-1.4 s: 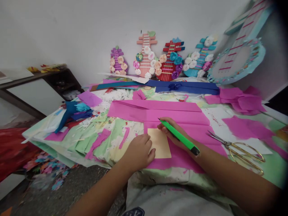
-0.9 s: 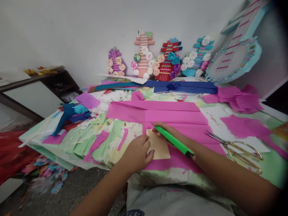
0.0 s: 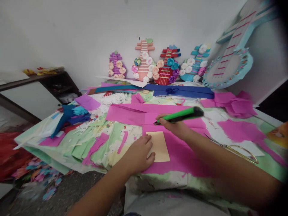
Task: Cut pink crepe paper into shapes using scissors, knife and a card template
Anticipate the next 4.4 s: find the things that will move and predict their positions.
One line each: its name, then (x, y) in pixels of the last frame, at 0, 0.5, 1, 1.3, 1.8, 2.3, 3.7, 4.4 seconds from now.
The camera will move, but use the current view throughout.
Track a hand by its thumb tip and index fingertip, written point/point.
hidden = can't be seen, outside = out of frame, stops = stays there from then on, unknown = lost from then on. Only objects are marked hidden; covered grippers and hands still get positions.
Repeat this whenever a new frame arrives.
green and black utility knife: (179, 116) (166, 115) (166, 117) (164, 117) (165, 117) (165, 117) (167, 115) (169, 113)
left hand: (153, 153)/(154, 149) (156, 150)/(156, 142) (156, 149)/(155, 140) (156, 149)/(157, 140) (156, 149)/(156, 142) (155, 149)/(156, 142) (155, 149)/(157, 143) (157, 149)/(159, 138)
right hand: (158, 120)/(157, 120) (150, 126)/(149, 123) (151, 128)/(149, 125) (149, 129)/(148, 127) (151, 128)/(150, 126) (151, 129)/(150, 126) (155, 127)/(154, 126) (157, 126)/(156, 125)

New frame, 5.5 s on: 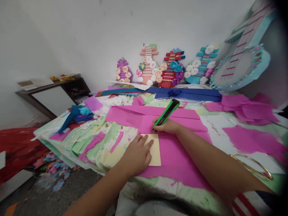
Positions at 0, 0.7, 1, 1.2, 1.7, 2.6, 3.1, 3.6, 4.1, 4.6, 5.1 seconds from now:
green and black utility knife: (166, 114) (168, 119) (173, 119) (174, 119) (174, 120) (176, 120) (176, 114) (174, 115) (170, 116) stops
left hand: (149, 151)/(153, 141) (155, 150)/(154, 146) (154, 151)/(155, 146) (154, 151)/(154, 146) (154, 150)/(155, 146) (154, 150)/(155, 146) (155, 149)/(159, 140) stops
right hand: (154, 128)/(154, 126) (154, 133)/(154, 130) (155, 132)/(156, 129) (155, 132)/(156, 129) (156, 132)/(156, 127) (158, 132)/(159, 129) (160, 128)/(159, 123) (160, 127)/(161, 129) (153, 129)/(163, 131) (156, 128)/(163, 130) (156, 130)/(163, 130)

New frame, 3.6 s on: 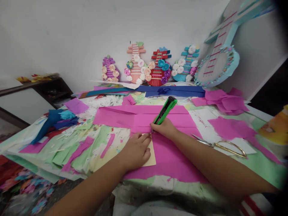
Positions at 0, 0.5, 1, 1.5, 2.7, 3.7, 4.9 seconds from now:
right hand: (152, 125)/(153, 127) (146, 127)/(155, 129) (148, 127)/(155, 127) (149, 128)/(155, 128) (149, 131)/(156, 130) (149, 131)/(156, 130) (148, 128)/(155, 130)

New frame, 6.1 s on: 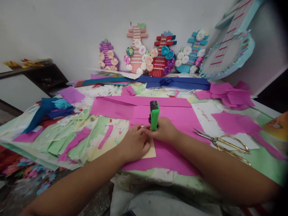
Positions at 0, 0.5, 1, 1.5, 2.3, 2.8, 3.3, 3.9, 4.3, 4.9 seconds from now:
green and black utility knife: (154, 116) (175, 113) (181, 116) (175, 118) (177, 117) (180, 116) (174, 116) (171, 116) (175, 114) (173, 116)
left hand: (148, 140)/(151, 138) (148, 141)/(152, 132) (148, 141)/(152, 133) (148, 141)/(152, 135) (148, 141)/(151, 134) (147, 141)/(152, 134) (148, 141)/(151, 135) stops
right hand: (145, 130)/(152, 130) (151, 126)/(157, 125) (154, 128)/(161, 129) (153, 129)/(160, 129) (152, 129)/(160, 129) (153, 130)/(160, 129) (151, 130)/(159, 130) (151, 131)/(159, 133) (152, 129)/(161, 131) (151, 132)/(160, 133)

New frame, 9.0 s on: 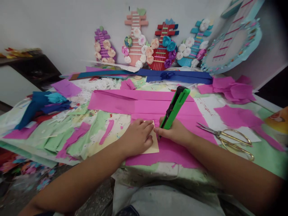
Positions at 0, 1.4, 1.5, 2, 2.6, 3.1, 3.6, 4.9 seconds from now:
green and black utility knife: (174, 109) (174, 111) (174, 110) (170, 112) (174, 111) (179, 113) (184, 120) (189, 118)
right hand: (155, 131)/(162, 131) (155, 133)/(163, 134) (155, 132)/(163, 132) (155, 135)/(161, 135) (157, 134)/(164, 136) (158, 131)/(164, 136) (158, 138)/(167, 141) (159, 133)/(168, 137)

